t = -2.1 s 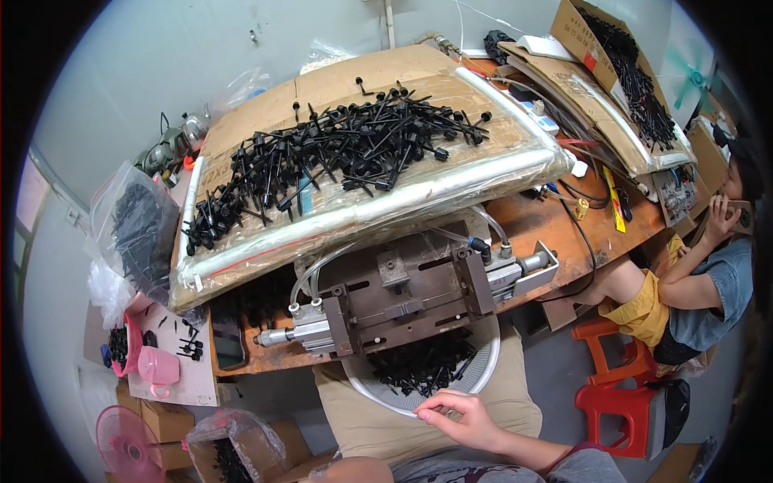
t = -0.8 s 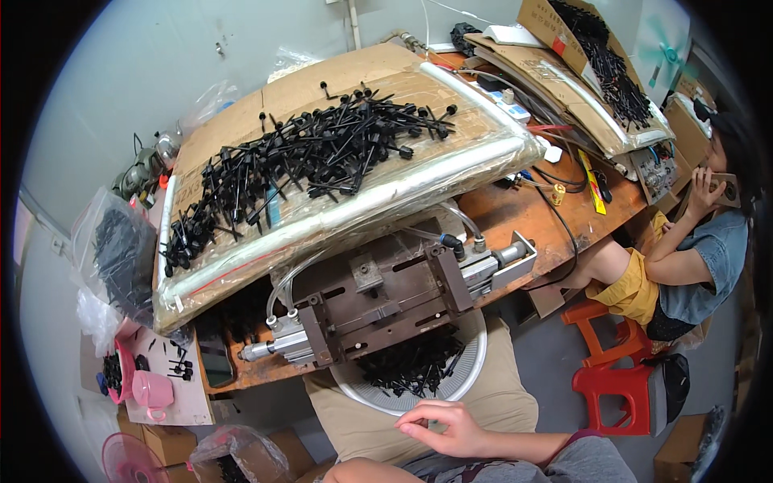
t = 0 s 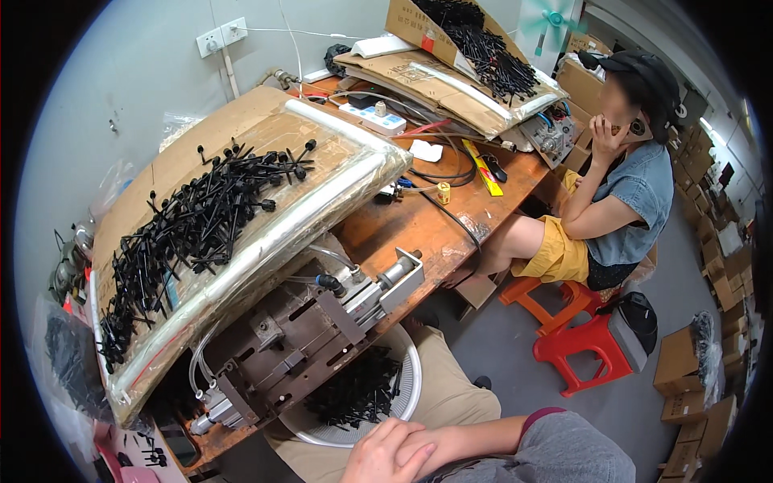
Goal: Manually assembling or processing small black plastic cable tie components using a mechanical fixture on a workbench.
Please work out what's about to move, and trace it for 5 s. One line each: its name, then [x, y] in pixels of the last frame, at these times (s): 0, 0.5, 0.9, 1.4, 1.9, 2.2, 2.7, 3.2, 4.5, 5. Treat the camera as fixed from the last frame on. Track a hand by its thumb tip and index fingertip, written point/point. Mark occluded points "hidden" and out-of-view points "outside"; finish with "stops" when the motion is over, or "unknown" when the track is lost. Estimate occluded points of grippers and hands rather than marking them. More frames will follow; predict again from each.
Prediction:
left hand: [428, 446]/[419, 430] [368, 434]/[387, 435] [347, 431]/[364, 419] [351, 429]/[368, 416] [362, 431]/[366, 418] [372, 434]/[366, 418] [365, 433]/[363, 419] [362, 434]/[360, 419] [366, 437]/[366, 427] [366, 437]/[367, 427]
right hand: [383, 481]/[382, 476] outside [366, 430]/[356, 413] [377, 411]/[362, 407] [374, 422]/[362, 409] [377, 419]/[369, 409] [375, 425]/[365, 413] [374, 422]/[366, 411] [388, 434]/[368, 422] [389, 436]/[370, 425]

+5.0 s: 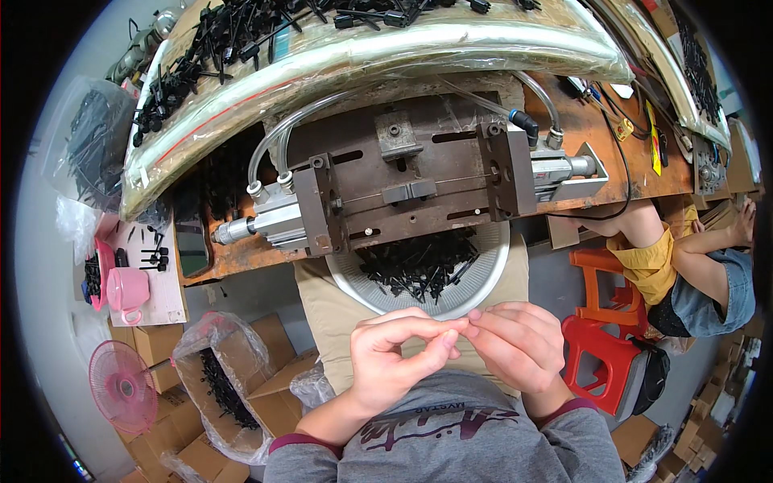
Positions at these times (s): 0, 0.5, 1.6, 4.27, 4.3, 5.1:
left hand: [450, 334]/[460, 323] [447, 335]/[457, 324] [446, 336]/[452, 320] [389, 324]/[340, 268] [388, 324]/[341, 269] [401, 331]/[369, 276]
right hand: [475, 345]/[473, 324] [472, 341]/[470, 323] [465, 327]/[471, 312] [397, 5]/outside [396, 7]/outside outside

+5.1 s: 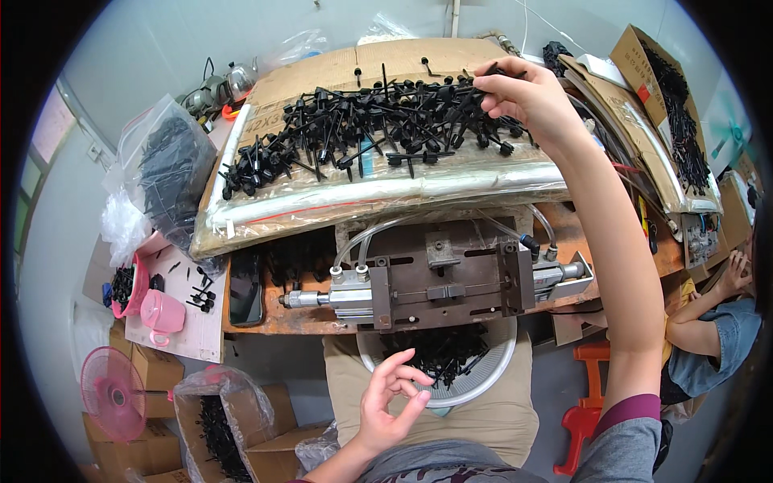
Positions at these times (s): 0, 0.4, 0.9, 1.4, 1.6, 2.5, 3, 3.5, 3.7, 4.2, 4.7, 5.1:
bunch of black cable ties: [498, 82] [504, 107] [455, 358] [431, 375] [417, 375] [397, 369] [403, 374] [408, 370] [410, 373] [405, 370] stops
black cable tie: hidden hidden hidden [471, 355] [480, 338] [446, 293] [450, 334] hidden hidden hidden hidden hidden
black cable tie: hidden hidden hidden hidden hidden hidden hidden [421, 357] [423, 354] [446, 296] [445, 290] [443, 301]
left hand: [427, 395]/[407, 351] [436, 401]/[427, 365] [460, 379]/[453, 316] [453, 369]/[461, 357] [430, 352]/[444, 356] [395, 348]/[412, 351] [405, 349]/[423, 359] [409, 347]/[429, 352] [413, 347]/[436, 351] [403, 350]/[434, 340] [402, 349]/[437, 343] [404, 352]/[441, 345]
right hand: [477, 82]/[475, 79] [500, 100]/[495, 99] [453, 370]/[450, 357] [484, 350]/[469, 338] [513, 332]/[506, 314] [451, 339]/[449, 321] [455, 370]/[459, 354] [450, 402]/[437, 387] [453, 403]/[439, 387] [459, 346]/[459, 330] [459, 339]/[456, 326] [458, 369]/[451, 348]

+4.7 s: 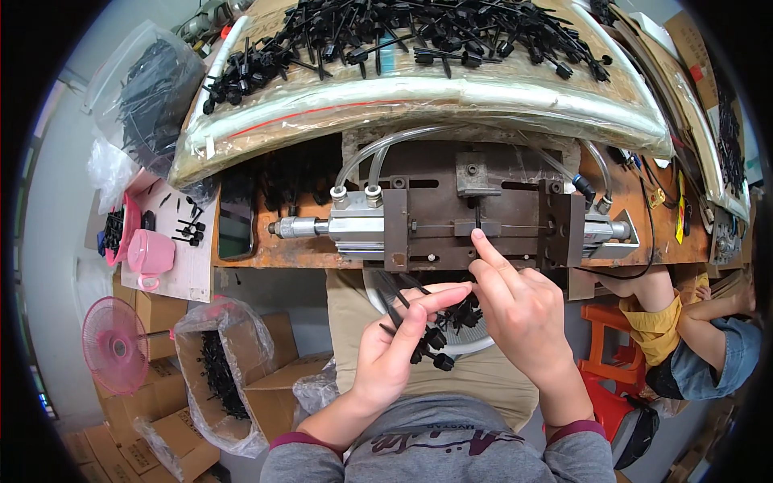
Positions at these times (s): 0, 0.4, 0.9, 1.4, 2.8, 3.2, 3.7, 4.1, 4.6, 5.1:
bunch of black cable ties: [420, 331] [418, 329] [416, 333] [430, 338] [430, 343] [421, 336] [420, 330] [433, 335] [441, 338] [446, 328]
black cable tie: hidden hidden [447, 323] [453, 345] [467, 328] [480, 234] [480, 228] hidden hidden hidden
black cable tie: hidden hidden hidden hidden hidden hidden hidden [460, 304] [457, 336] [461, 317]
left hand: [420, 302]/[462, 293] [422, 306]/[466, 298] [421, 298]/[461, 291] [437, 310]/[463, 324] [443, 315]/[470, 315] [411, 302]/[457, 297] [404, 299]/[453, 294] [429, 296]/[465, 287] [444, 303]/[449, 313] [436, 291]/[456, 304]
right hand: [485, 288]/[485, 273] [484, 330]/[480, 305] [462, 377]/[462, 359] [464, 390]/[464, 373] [472, 368]/[475, 352] [483, 296]/[486, 276] [484, 292]/[485, 269] [471, 349]/[469, 330] [462, 389]/[449, 373] [463, 386]/[456, 371]

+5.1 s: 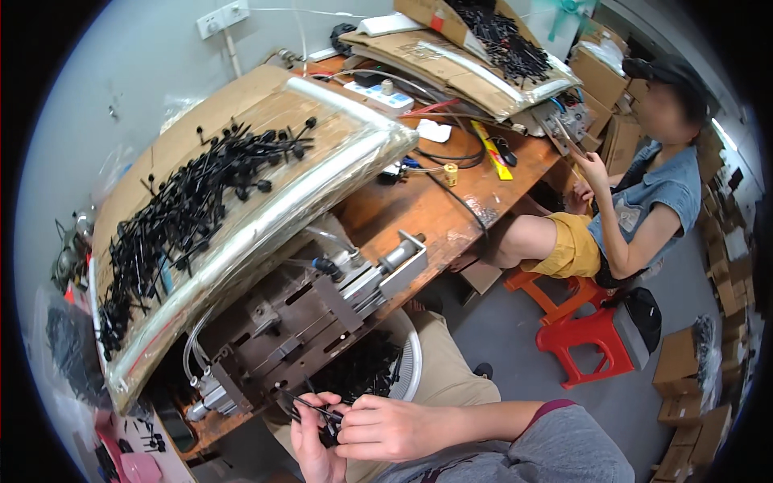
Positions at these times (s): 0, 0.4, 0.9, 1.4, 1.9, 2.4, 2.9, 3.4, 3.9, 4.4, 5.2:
bunch of black cable ties: [319, 423] [311, 420] [309, 416] [313, 426] [309, 437] [297, 435] [308, 432] [311, 432] [317, 420] [323, 419] [308, 434]
black cable tie: [321, 411] [317, 408] [317, 393] [318, 378] [319, 362] [291, 341] [291, 341] [295, 348] hidden hidden hidden
black cable tie: hidden hidden hidden hidden hidden hidden hidden hidden hidden [336, 417] [291, 343]
left hand: [292, 405]/[315, 403] [274, 404]/[310, 404] [298, 400]/[314, 400] [299, 411]/[314, 412] [298, 423]/[313, 420] [291, 423]/[306, 419] [297, 418]/[317, 414] [299, 417]/[318, 416] [309, 406]/[328, 407] [299, 401]/[330, 402] [278, 422]/[317, 419]
right hand: [364, 453]/[344, 447] [356, 459]/[349, 452] [353, 469]/[345, 458] [366, 480]/[359, 471] [349, 409]/[339, 393] [329, 381]/[317, 371] [333, 376]/[317, 368] [333, 387]/[319, 378] [360, 444]/[337, 441] [360, 446]/[347, 429] [327, 381]/[313, 370]

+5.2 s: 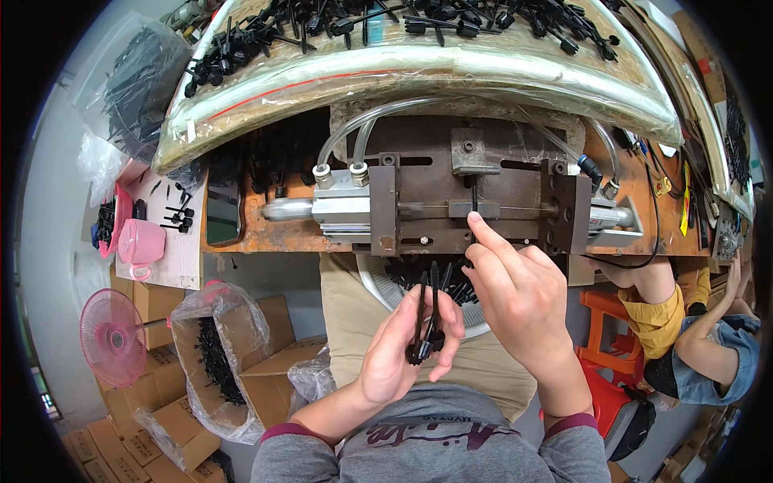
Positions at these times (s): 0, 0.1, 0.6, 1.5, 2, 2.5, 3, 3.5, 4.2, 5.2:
bunch of black cable ties: [426, 327] [424, 325] [438, 312] [446, 290] [440, 297] [433, 304] [434, 306] [404, 329] [410, 335] hidden
black cable tie: hidden hidden [449, 302] [479, 315] [477, 342] [474, 343] [472, 344] [478, 222] [464, 207] hidden
left hand: [398, 291]/[448, 314] [394, 286]/[445, 311] [407, 291]/[469, 295] [445, 287]/[470, 296] [459, 306]/[475, 305] [457, 314]/[471, 307] [459, 315]/[474, 311] [445, 328]/[449, 306] [429, 332]/[427, 319] [436, 316]/[446, 336]
right hand: [483, 277]/[481, 255] [484, 284]/[481, 260] [451, 370]/[441, 349] [464, 369]/[477, 353] [469, 395]/[482, 374] [468, 394]/[480, 371] [469, 389]/[477, 372] [480, 288]/[484, 268] [464, 281]/[466, 264] [455, 325]/[458, 302]

